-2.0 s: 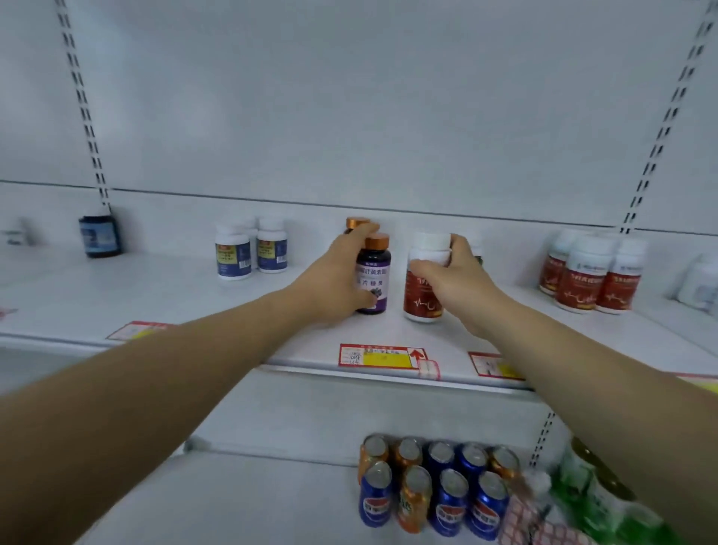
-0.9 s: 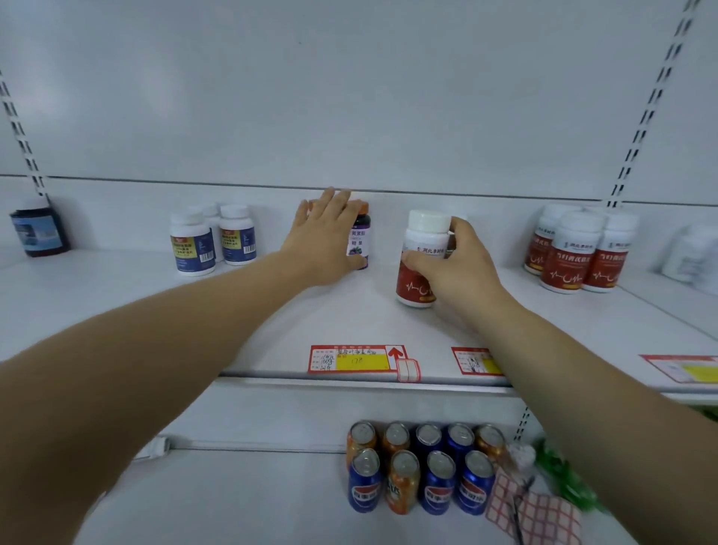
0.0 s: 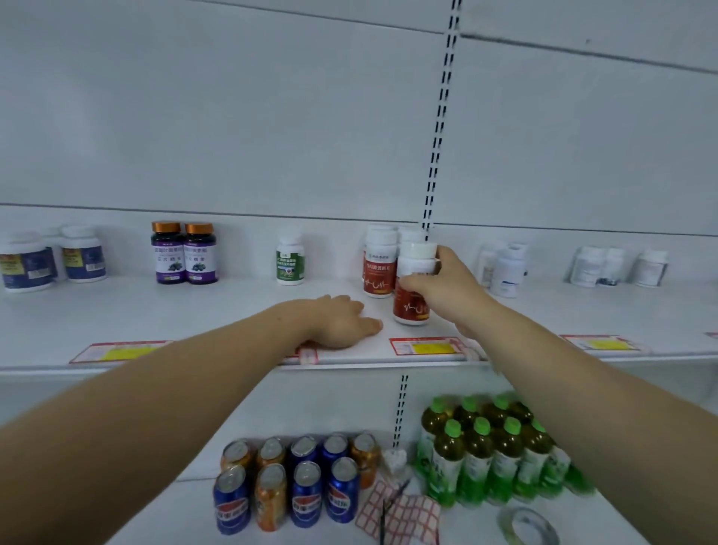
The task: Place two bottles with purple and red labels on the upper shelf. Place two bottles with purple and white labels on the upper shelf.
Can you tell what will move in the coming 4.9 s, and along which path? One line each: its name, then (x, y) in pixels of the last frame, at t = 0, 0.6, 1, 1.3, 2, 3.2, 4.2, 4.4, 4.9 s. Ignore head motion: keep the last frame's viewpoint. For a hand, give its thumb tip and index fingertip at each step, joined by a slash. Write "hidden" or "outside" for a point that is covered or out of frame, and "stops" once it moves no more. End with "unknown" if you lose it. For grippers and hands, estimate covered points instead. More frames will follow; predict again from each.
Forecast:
white bottle with red label: (414, 284) (399, 273) (382, 271) (379, 272) stops
left hand: (381, 320)/(359, 302) (384, 322)/(359, 303) (383, 323)/(360, 301) (384, 322)/(361, 300) (344, 300)/(322, 272) outside outside outside outside
right hand: (398, 278)/(416, 251) (389, 275)/(406, 250) (372, 279)/(391, 250) (370, 276)/(389, 251) (362, 232)/(391, 192) outside outside outside outside

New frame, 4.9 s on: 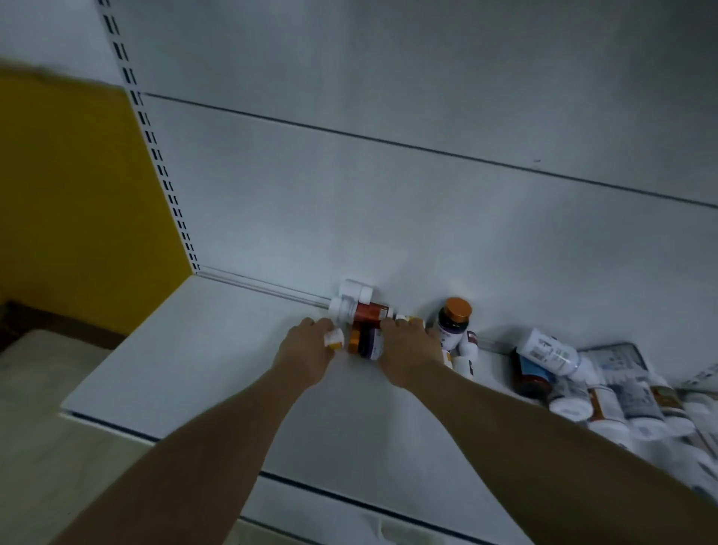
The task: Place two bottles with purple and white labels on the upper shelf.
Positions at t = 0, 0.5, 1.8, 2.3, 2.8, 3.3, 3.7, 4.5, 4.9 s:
small white bottle with yellow label: (333, 338) (242, 345) hidden hidden outside outside outside outside outside
purple-label bottle with copper cap: (369, 343) (375, 361) hidden hidden hidden outside outside hidden hidden
left hand: (332, 344)/(328, 318) (255, 349)/(245, 296) unknown
right hand: (391, 351)/(387, 318) (386, 361)/(364, 354) unknown

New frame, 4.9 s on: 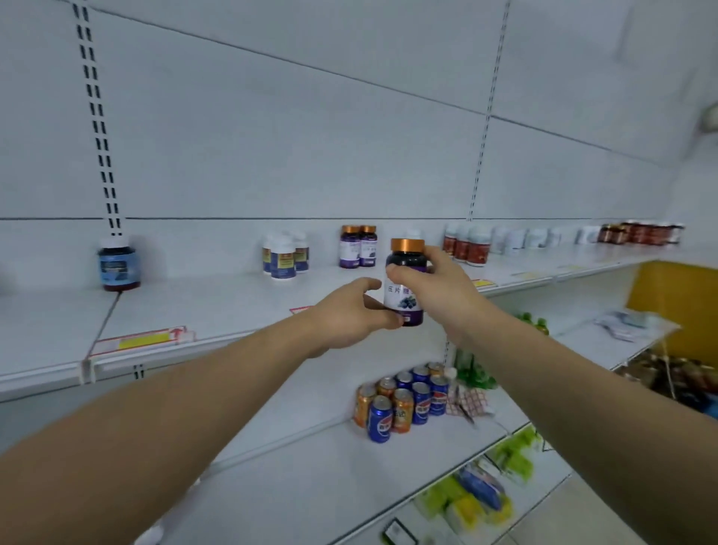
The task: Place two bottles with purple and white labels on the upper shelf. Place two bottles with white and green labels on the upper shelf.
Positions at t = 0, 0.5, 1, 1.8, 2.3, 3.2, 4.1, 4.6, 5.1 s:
purple-label bottle with copper cap: (405, 282) (382, 262) (364, 253) stops
left hand: (402, 319)/(382, 282) (379, 284)/(353, 279) (376, 286)/(343, 276) (366, 273)/(336, 261) (217, 333)/(176, 303) outside outside outside unknown
right hand: (387, 265)/(396, 250) (371, 256)/(375, 242) (356, 259)/(366, 244) (355, 234)/(361, 218) (167, 264)/(166, 236) outside outside outside unknown

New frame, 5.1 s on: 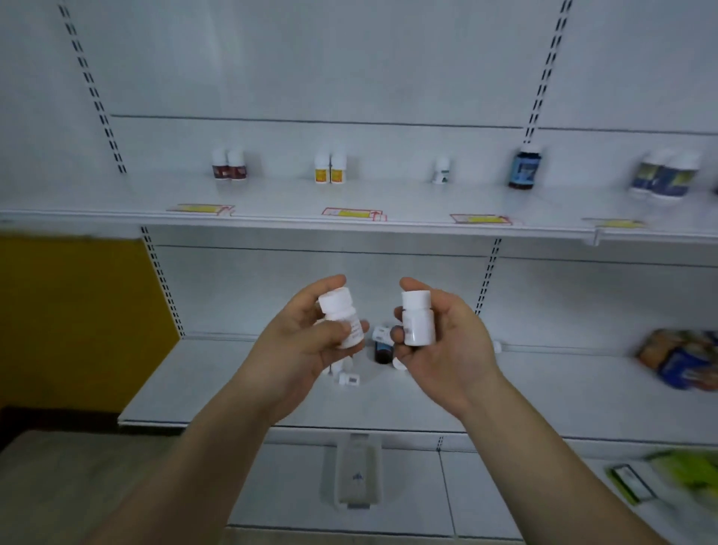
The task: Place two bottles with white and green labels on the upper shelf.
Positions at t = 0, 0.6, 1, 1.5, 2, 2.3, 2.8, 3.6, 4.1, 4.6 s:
small white bottle with yellow label: (341, 317) outside outside (665, 182) (467, 181) (397, 190) (396, 185) (360, 184) (321, 177) (319, 173)
small white bottle with green label: (417, 318) outside outside outside (519, 167) (462, 185) (465, 180) (456, 171) stops
left hand: (346, 328)/(347, 280) outside outside (684, 194)/(698, 154) (473, 192)/(480, 162) (409, 196)/(405, 170) (400, 190)/(406, 166) (360, 190)/(367, 165) (322, 184)/(324, 159) (321, 180)/(318, 154)
right hand: (413, 300)/(396, 282) outside outside outside (506, 162)/(501, 148) (452, 181)/(449, 167) (461, 177)/(468, 165) (451, 170)/(469, 163) (364, 194)/(378, 190) (365, 196)/(378, 189)

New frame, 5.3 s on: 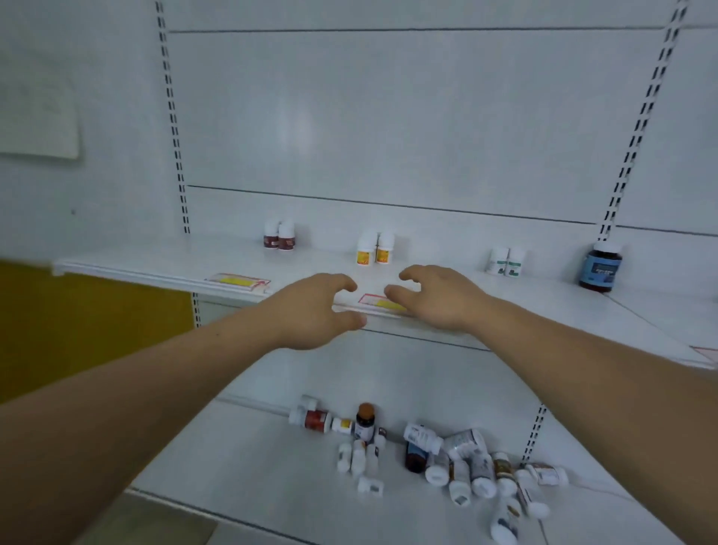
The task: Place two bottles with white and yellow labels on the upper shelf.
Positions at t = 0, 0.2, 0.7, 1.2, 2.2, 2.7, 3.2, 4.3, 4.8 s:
small white bottle with yellow label: (343, 456) (343, 456) (343, 456) (343, 456) (353, 458) (472, 420) (465, 317) (365, 254) (364, 255)
small white bottle with yellow label: (370, 487) (370, 487) (370, 487) (370, 487) (415, 470) (598, 455) (576, 307) (388, 254) (385, 254)
left hand: (369, 312)/(358, 282) (378, 418)/(363, 369) outside/(357, 497) (344, 479)/(335, 449) (342, 473)/(349, 446) (471, 440)/(466, 376) (472, 328)/(467, 280) (366, 264)/(364, 241) (365, 264)/(364, 240)
right hand: (385, 287)/(398, 274) (390, 351)/(399, 314) (443, 484)/(455, 480) (374, 494)/(381, 468) (412, 453)/(403, 439) (578, 432)/(565, 394) (564, 294)/(560, 271) (385, 257)/(394, 243) (384, 255)/(390, 241)

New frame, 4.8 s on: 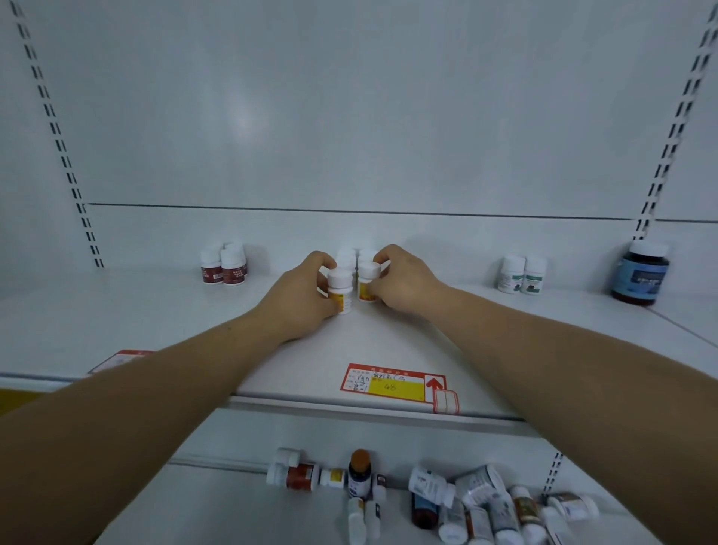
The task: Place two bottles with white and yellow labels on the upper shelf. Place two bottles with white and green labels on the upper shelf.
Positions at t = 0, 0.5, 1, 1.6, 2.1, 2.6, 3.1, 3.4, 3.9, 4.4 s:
white bottle with orange-bordered label: (479, 527) (479, 527) (479, 527) (479, 527) (479, 527) (479, 527) outside outside outside hidden
left hand: (343, 303)/(338, 269) (350, 304)/(335, 264) (320, 346)/(310, 302) outside outside outside/(485, 532) outside outside outside unknown
right hand: (368, 284)/(373, 262) (360, 285)/(374, 260) (370, 307)/(393, 278) outside/(505, 543) outside outside outside outside unknown

